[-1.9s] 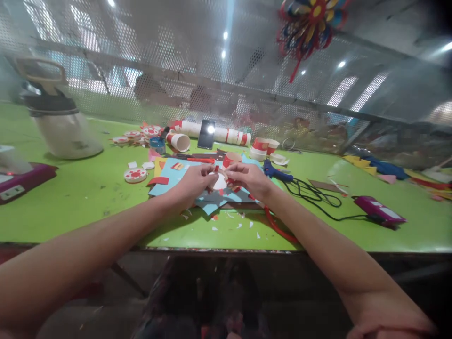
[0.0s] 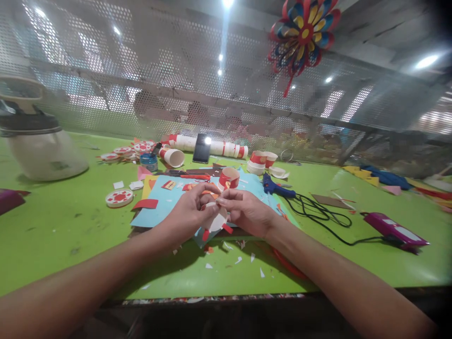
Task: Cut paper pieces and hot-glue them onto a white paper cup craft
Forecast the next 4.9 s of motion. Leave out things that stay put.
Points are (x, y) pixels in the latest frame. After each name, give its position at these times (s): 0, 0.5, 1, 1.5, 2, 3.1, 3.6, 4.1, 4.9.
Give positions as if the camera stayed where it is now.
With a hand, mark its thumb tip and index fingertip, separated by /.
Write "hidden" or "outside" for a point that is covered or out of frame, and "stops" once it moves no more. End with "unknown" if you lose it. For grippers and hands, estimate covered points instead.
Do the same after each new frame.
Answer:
white paper disc with red tabs: (218, 218) (217, 216) (219, 211) (215, 207) (217, 223) (216, 218) (217, 225) (211, 209) (216, 203)
left hand: (226, 205)/(220, 196) (225, 206)/(222, 193) (223, 202)/(217, 198) (220, 198)/(218, 195) (224, 210)/(215, 203) (222, 207)/(216, 195) (224, 212)/(220, 196) (216, 201)/(214, 194) (216, 193)/(218, 198)
right hand: (218, 201)/(222, 202) (219, 202)/(221, 202) (223, 199)/(223, 195) (224, 198)/(222, 195) (218, 203)/(220, 206) (221, 191)/(221, 202) (215, 203)/(220, 207) (217, 194)/(219, 199) (232, 179)/(227, 193)

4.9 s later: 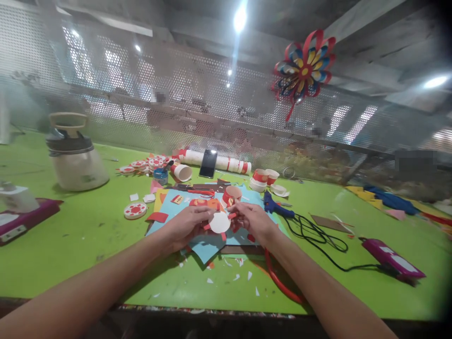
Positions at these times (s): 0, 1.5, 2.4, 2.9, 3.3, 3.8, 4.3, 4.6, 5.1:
white paper disc with red tabs: (220, 222) (176, 182) (116, 224) (181, 206) (124, 231) (131, 231) stops
red paper strip: (157, 218) (157, 218) (157, 218) (157, 218) (157, 218) (157, 218) (158, 216) (160, 211) (165, 187)
left hand: (220, 215)/(221, 218) (167, 178)/(169, 176) (110, 216)/(112, 212) (177, 196)/(177, 197) (128, 218)/(127, 222) (120, 215)/(119, 228) (160, 219)/(167, 211) (162, 219)/(167, 215) (169, 188)/(170, 188)
right hand: (234, 202)/(229, 212) (231, 217)/(232, 225) (229, 215)/(232, 224) (230, 209)/(232, 219) (229, 213)/(230, 221) stops

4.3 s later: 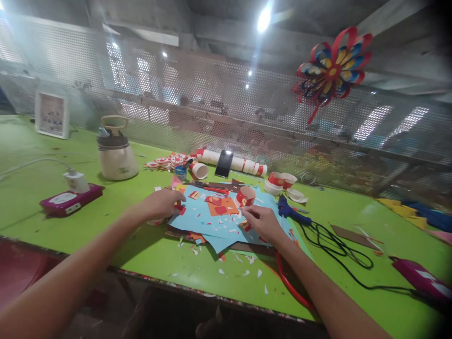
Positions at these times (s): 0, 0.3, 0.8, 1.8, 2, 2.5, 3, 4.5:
red paper strip: (178, 207) (180, 203) (187, 182) (228, 224) (231, 225) (229, 234) (227, 236) (222, 242)
left hand: (180, 210)/(186, 204) (182, 210)/(186, 208) (190, 182)/(191, 183) (230, 222)/(231, 223) (232, 226)/(229, 227) (229, 238)/(223, 239) (229, 243)/(218, 242) (223, 237)/(217, 238)
right hand: (243, 212)/(242, 218) (243, 212)/(242, 219) (243, 212)/(241, 218) (235, 219)/(239, 233) (233, 218)/(241, 231) (230, 227)/(237, 239) (230, 230)/(231, 237) (228, 309)/(223, 320)

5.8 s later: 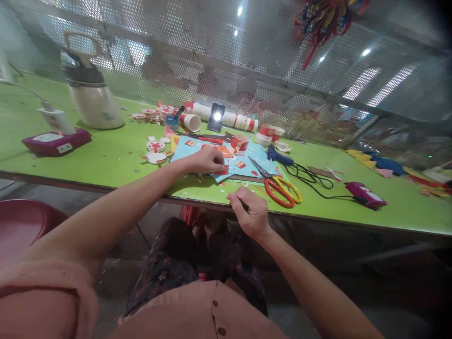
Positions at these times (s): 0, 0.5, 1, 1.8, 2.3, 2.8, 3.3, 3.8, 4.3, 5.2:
left hand: (224, 169)/(220, 171) (225, 170)/(221, 171) (225, 171)/(221, 172) (225, 170)/(222, 172) (226, 170)/(223, 171) (226, 167)/(223, 166) (226, 164)/(224, 165) (225, 165)/(224, 165) (231, 162)/(226, 162) (230, 162)/(224, 164)

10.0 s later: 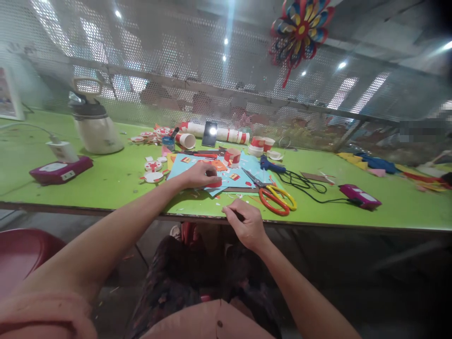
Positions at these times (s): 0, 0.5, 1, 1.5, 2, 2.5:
left hand: (221, 179)/(214, 181) (220, 180)/(215, 181) (220, 179)/(215, 181) (220, 176)/(213, 176) (216, 166)/(212, 175) (214, 187)/(216, 178)
right hand: (226, 209)/(226, 218) (227, 209)/(226, 220) (227, 209)/(227, 219) (228, 208)/(225, 218) (231, 187)/(230, 196) (219, 186)/(215, 183)

